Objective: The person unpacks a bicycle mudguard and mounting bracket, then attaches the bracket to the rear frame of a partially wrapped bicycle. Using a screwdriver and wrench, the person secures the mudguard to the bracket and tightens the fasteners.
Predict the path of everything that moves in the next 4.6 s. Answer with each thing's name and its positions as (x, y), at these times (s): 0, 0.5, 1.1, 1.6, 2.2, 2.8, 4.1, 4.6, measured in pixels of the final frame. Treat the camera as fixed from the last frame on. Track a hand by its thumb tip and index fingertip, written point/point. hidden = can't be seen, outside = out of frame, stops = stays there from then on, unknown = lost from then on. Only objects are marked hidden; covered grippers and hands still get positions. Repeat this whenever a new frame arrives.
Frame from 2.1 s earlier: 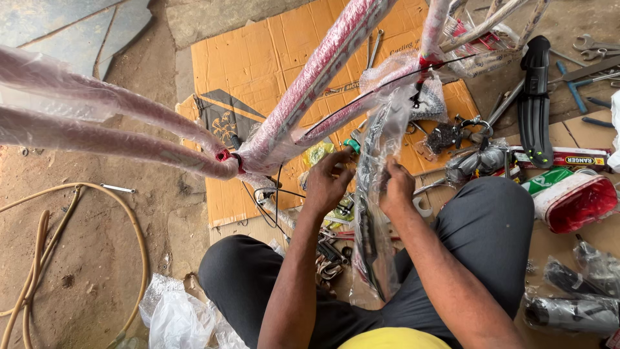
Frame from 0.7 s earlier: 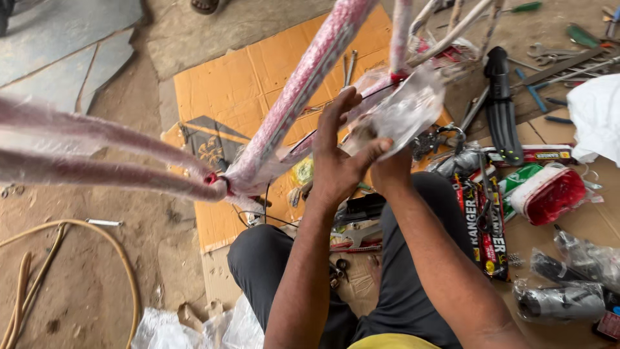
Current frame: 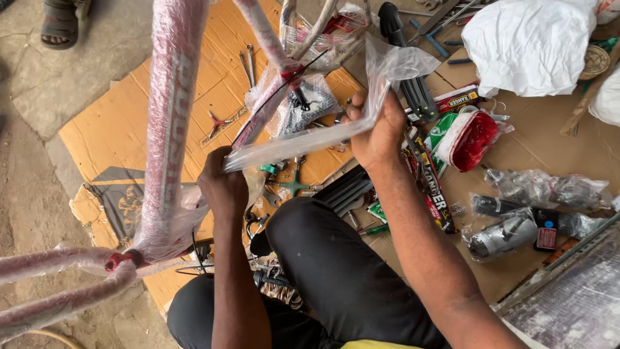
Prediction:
long clear plastic sleeve: (354, 126) (325, 146) (274, 164) (316, 144) (414, 151) (254, 171) (219, 196) (215, 200)
left hand: (230, 161)/(229, 147) (317, 150)/(322, 128) (269, 171)/(259, 154) (313, 151)/(303, 136) (422, 174)/(407, 131) (262, 190)/(241, 164) (222, 210)/(207, 204) (224, 219)/(205, 194)
right hand: (382, 86)/(369, 82) (332, 158)/(320, 155) (282, 181)/(277, 178) (321, 175)/(315, 167) (399, 167)/(394, 159) (260, 199)/(251, 187) (238, 201)/(229, 198) (230, 217)/(215, 207)

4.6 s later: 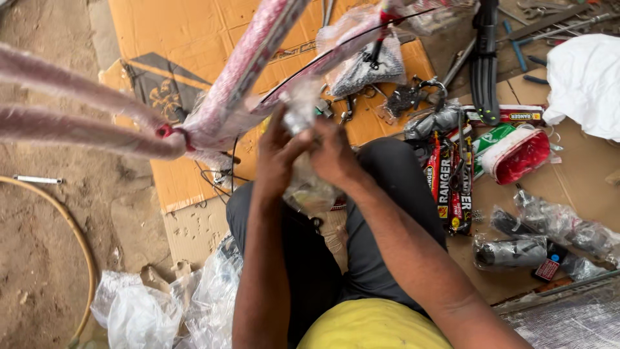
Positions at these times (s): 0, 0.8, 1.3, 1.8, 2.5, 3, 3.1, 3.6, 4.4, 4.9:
long clear plastic sleeve: (301, 114) (267, 120) (315, 129) (300, 127) (320, 129) (298, 148) (296, 154) (295, 147) (301, 175) (305, 208)
crumpled clear plastic bag: (215, 296) (215, 296) (209, 307) (207, 318) (225, 332) (215, 321) (216, 318) (206, 312) (189, 346) (189, 346)
left hand: (306, 135)/(288, 105) (220, 181)/(211, 172) (233, 331)/(222, 326) (234, 298)/(228, 293) (276, 302)/(273, 298) (267, 295)/(262, 294) (282, 297)/(275, 294) (258, 313)/(245, 310) (264, 181)/(239, 164) (263, 169)/(265, 155)
right hand: (307, 137)/(299, 121) (276, 143)/(273, 126) (320, 121)/(314, 112) (302, 128)/(297, 117) (312, 114)/(309, 114) (291, 140)/(279, 121) (286, 139)/(276, 122) (288, 119)/(297, 141) (304, 131)/(290, 130) (273, 154)/(264, 150)

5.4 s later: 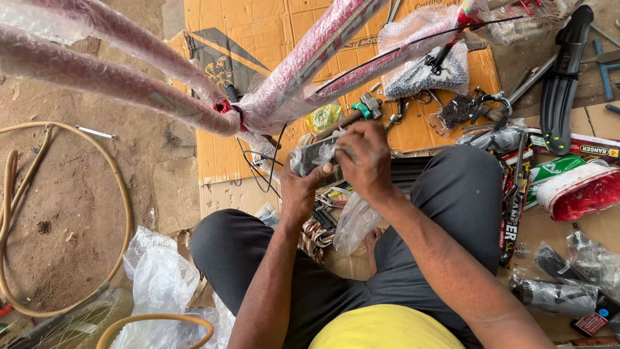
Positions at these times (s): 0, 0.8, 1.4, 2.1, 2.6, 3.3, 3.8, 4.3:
long clear plastic sleeve: (356, 215) (343, 179) (332, 159) (331, 171) (331, 168) (319, 177) (317, 178) (317, 198)
small packet of dark hardware: (315, 157) (288, 173) (278, 125) (292, 145) (281, 142) (282, 136) (289, 133) (314, 160)
red-handled screwdriver: (341, 203) (341, 203) (341, 203) (341, 203) (364, 207) (369, 200) (337, 205) (346, 212)
left hand: (328, 165)/(317, 153) (296, 180)/(295, 175) (278, 138)/(268, 122) (295, 157)/(279, 137) (287, 148)/(280, 134) (290, 143)/(280, 130) (295, 143)/(286, 127) (326, 174)/(315, 141)
right hand: (335, 147)/(338, 142) (316, 206)/(300, 164) (290, 164)/(292, 121) (391, 207)/(390, 201) (397, 211)/(398, 212) (385, 193)/(366, 179) (362, 236)/(357, 202) (354, 198)/(344, 188)

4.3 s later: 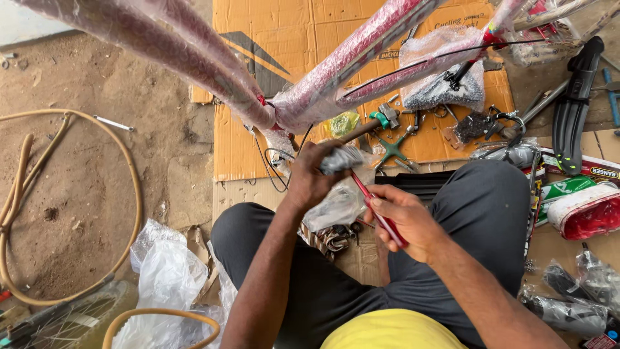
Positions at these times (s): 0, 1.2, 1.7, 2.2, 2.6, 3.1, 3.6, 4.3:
long clear plastic sleeve: (339, 199) (366, 170) (340, 201) (344, 231) (375, 162) (359, 201) (340, 264) (416, 131)
small packet of dark hardware: (339, 161) (342, 189) (350, 174) (338, 236) (372, 144) (354, 210) (337, 278) (421, 119)
red-handled screwdriver: (377, 209) (362, 227) stops
left hand: (349, 176)/(341, 143) (334, 174)/(347, 165) (325, 145)/(330, 141) (309, 173)/(316, 172) (312, 157)/(319, 154) (316, 163)/(324, 163) (335, 168)/(323, 159) (357, 182)/(344, 174)
right hand: (376, 200)/(365, 191) (382, 145)/(387, 142) (351, 190)/(354, 161) (359, 208)/(366, 204) (394, 168)/(396, 174) (389, 194)/(391, 197) (400, 206)/(405, 206) (410, 209)/(404, 188)

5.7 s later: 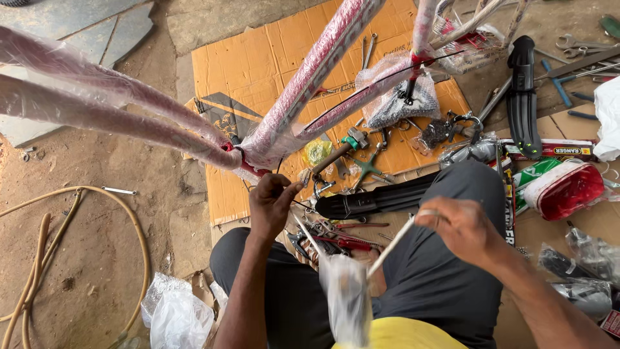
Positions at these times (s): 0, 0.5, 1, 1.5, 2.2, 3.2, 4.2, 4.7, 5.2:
long clear plastic sleeve: (347, 286) (350, 268) (369, 235) (378, 134) (371, 117) (356, 169) (339, 127) (321, 127) (325, 118)
small packet of dark hardware: (348, 299) (349, 278) (366, 235) (374, 122) (371, 112) (357, 179) (344, 131) (344, 136) (341, 138)
left hand: (295, 185)/(285, 190) (293, 173)/(286, 178) (311, 173)/(302, 175) (293, 161)/(286, 164) (283, 135)/(279, 141) (338, 115)/(332, 113) (334, 134)/(323, 124) (340, 131)/(341, 134) (327, 123)/(326, 121)
right hand: (417, 226)/(419, 220) (426, 216)/(426, 210) (425, 225)/(428, 219) (426, 229)/(427, 223) (487, 153)/(491, 145) (357, 139)/(356, 140) (357, 108)/(342, 108) (322, 108)/(316, 106) (323, 116)/(322, 112)

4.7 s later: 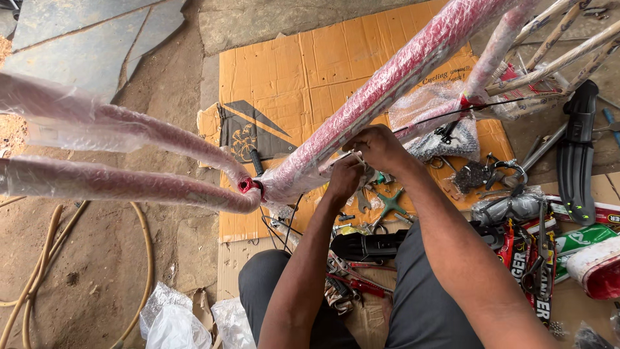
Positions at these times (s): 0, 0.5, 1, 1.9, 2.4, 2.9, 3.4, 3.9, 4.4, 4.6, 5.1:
long clear plastic sleeve: (344, 162) (350, 152) (352, 161) (350, 153) (355, 164) (351, 158) (353, 163) (357, 160) (355, 158) (353, 165) (353, 170)
left hand: (362, 167)/(363, 168) (351, 160)/(351, 157) (346, 153)/(354, 158) (348, 163)/(352, 172) (345, 156)/(342, 162) (341, 158)/(341, 156) (355, 162)/(358, 160) (357, 157)/(362, 155) (361, 158)/(356, 165) (358, 175)/(352, 179) (345, 199)/(339, 185)
right hand: (349, 146)/(343, 143) (348, 148)/(347, 143) (359, 166)/(354, 150) (351, 181)/(355, 183) (359, 145)/(346, 142) (349, 149)/(357, 140) (364, 159)/(366, 160) (365, 153)/(371, 159) (371, 144)/(378, 155) (373, 147)/(379, 157) (384, 223)/(380, 207)

